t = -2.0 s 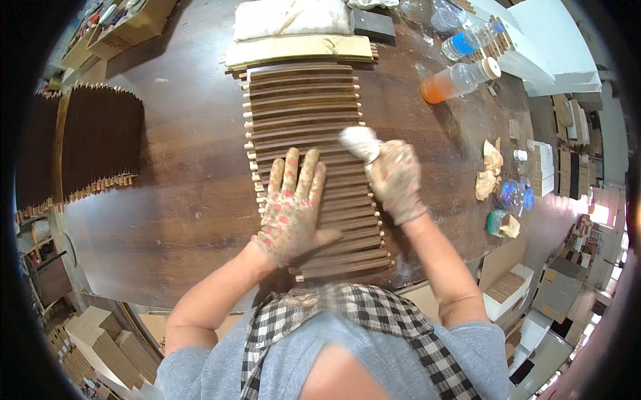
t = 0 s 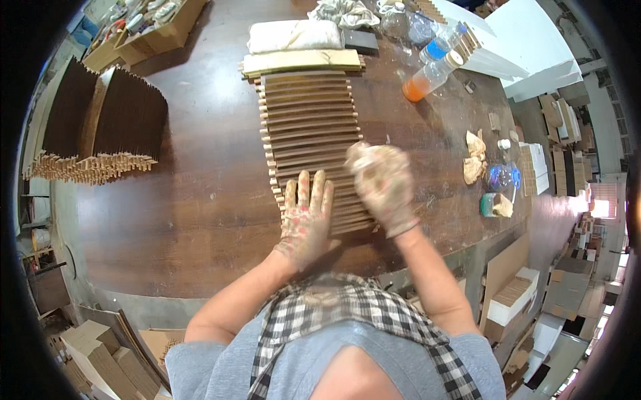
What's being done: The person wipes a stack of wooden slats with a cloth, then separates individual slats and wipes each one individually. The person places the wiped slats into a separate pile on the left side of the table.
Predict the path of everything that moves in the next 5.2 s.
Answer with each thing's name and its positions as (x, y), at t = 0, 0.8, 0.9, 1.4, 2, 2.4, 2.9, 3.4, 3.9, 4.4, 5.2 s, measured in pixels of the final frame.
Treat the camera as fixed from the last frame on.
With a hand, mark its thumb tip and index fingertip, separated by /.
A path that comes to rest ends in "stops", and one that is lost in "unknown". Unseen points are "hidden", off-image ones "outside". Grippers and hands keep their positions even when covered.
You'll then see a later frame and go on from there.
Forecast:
row of dark wooden slats: (314, 150) (317, 148) (319, 154) (325, 174) (305, 184) (310, 183) (310, 184) (308, 152) (310, 154) (312, 165) (310, 157)
stained white cloth: (363, 160) (428, 181) stops
left hand: (339, 243)/(327, 183) (336, 225)/(326, 163) (336, 164)/(319, 106) (313, 124)/(294, 104) (259, 214)/(256, 216) (330, 254)/(344, 253) (250, 137)/(237, 116) (273, 105)/(259, 90) (257, 210)/(231, 175) (290, 199)/(254, 172) (301, 253)/(259, 215)
right hand: (358, 171)/(362, 162) (335, 237)/(328, 247) (335, 240)/(329, 247) (357, 227)/(354, 251) (351, 133)/(362, 136) (282, 119)/(287, 106) (345, 117)/(349, 98) (339, 95)/(345, 77) (378, 181)/(384, 154) (344, 186)/(369, 156) (354, 245)/(373, 206)

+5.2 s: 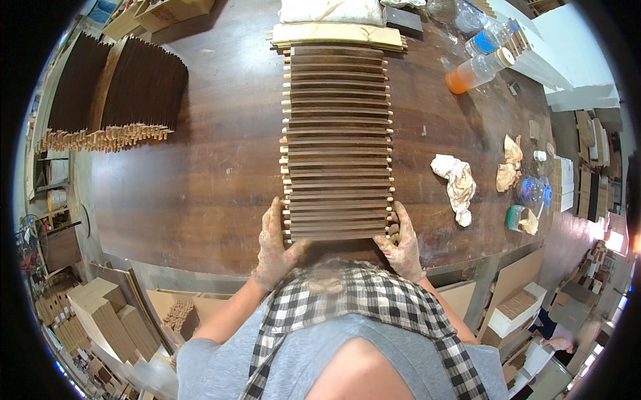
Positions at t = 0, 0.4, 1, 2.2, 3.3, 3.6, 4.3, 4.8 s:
yellowish sponge: (529, 221) (529, 221) (529, 221) (529, 221) (529, 221) (529, 221) (529, 221) (516, 213)
left hand: (314, 243)/(274, 198) (322, 242)/(279, 194) (311, 172)/(282, 138) (311, 235)/(283, 208) (323, 239)/(291, 200) (320, 239)/(290, 199) (310, 228)/(284, 193) (306, 234)/(272, 196)
right hand: (371, 241)/(397, 203) (368, 225)/(394, 189) (378, 162)/(395, 134) (378, 236)/(392, 224) (313, 123)/(334, 86) (310, 110)/(331, 76) (340, 155)/(356, 122) (519, 213)/(526, 202)

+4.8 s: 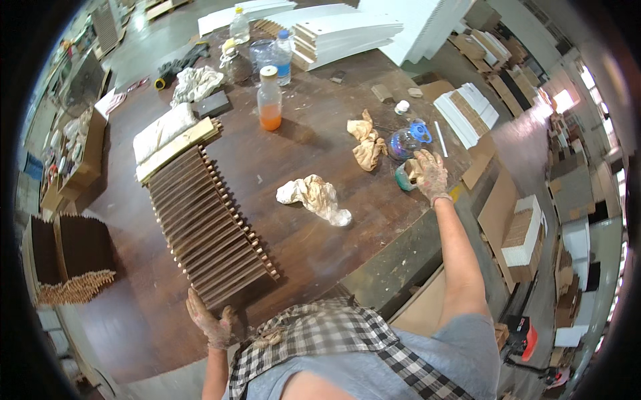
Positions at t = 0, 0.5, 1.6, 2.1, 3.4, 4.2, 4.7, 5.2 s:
yellowish sponge: (414, 171) (362, 162) (167, 206) (165, 186) (166, 153) (197, 137) (206, 140) (204, 162)
left hand: (231, 305)/(190, 289) (241, 303)/(200, 286) (251, 308)/(209, 290) (251, 309)/(208, 291) (252, 307)/(204, 290) (252, 310)/(206, 292) (249, 309)/(204, 293) (248, 311)/(201, 291)
right hand: (416, 169)/(416, 155) (355, 166)/(356, 153) (177, 213)/(158, 197) (171, 192)/(157, 182) (166, 167)/(157, 153) (196, 149)/(189, 134) (206, 149)/(202, 137) (208, 169)/(199, 154)

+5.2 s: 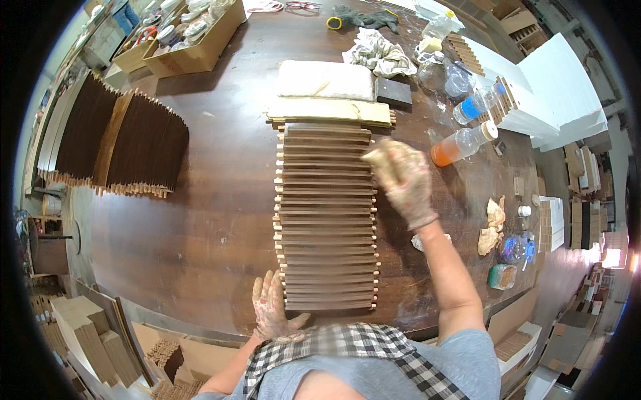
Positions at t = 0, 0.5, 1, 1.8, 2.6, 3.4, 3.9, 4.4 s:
yellowish sponge: (377, 160) (350, 180) (283, 202) (347, 200) (321, 209) (358, 216) (330, 264) (318, 285)
left hand: (307, 312)/(277, 276) (308, 310)/(280, 273) (310, 309)/(280, 273) (308, 307)/(279, 270) (308, 303)/(280, 268) (307, 303)/(280, 268) (303, 301)/(277, 268) (302, 299)/(277, 266)
right hand: (374, 169)/(377, 148) (350, 188)/(355, 169) (292, 206)/(283, 186) (350, 205)/(349, 188) (326, 217)/(315, 205) (358, 228)/(352, 218) (339, 264)/(332, 259) (329, 284)/(322, 274)

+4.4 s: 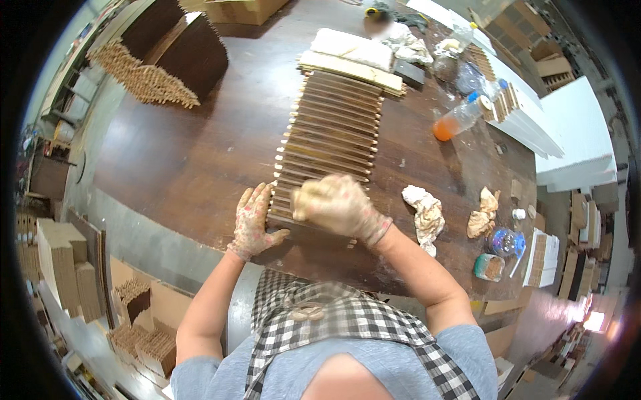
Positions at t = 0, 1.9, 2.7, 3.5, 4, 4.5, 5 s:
yellowish sponge: (303, 201) (359, 183) (317, 191) (283, 179) (280, 214) (308, 242) (366, 218)
right hand: (314, 203)/(310, 190) (358, 190)/(354, 178) (322, 197)/(314, 187) (289, 191)/(274, 181) (292, 221)/(276, 214) (322, 239)/(311, 238) (371, 224)/(362, 218)

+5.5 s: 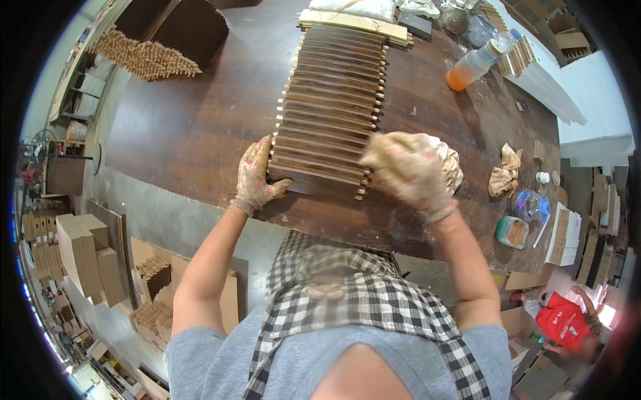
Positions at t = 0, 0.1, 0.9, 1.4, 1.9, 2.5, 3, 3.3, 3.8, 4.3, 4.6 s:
yellowish sponge: (375, 153) (319, 173) (380, 141) (346, 122) (343, 87) (314, 96) (333, 54) (368, 47) (384, 31) (415, 83) (520, 207)
left hand: (289, 182)/(267, 137) (289, 182)/(267, 137) (293, 184)/(271, 139) (292, 186)/(272, 141) (291, 191)/(271, 146) (291, 201)/(271, 154) (292, 203)/(269, 157) (294, 203)/(269, 156) (294, 201)/(269, 155) (283, 198)/(265, 149) (285, 190)/(264, 143)
right hand: (374, 170)/(375, 156) (323, 187)/(319, 170) (363, 146)/(364, 136) (340, 134)/(340, 116) (333, 100)/(337, 92) (321, 89)/(319, 84) (338, 58)/(337, 51) (375, 54)/(381, 38) (379, 43)/(386, 31) (417, 90)/(431, 74) (518, 206)/(531, 203)

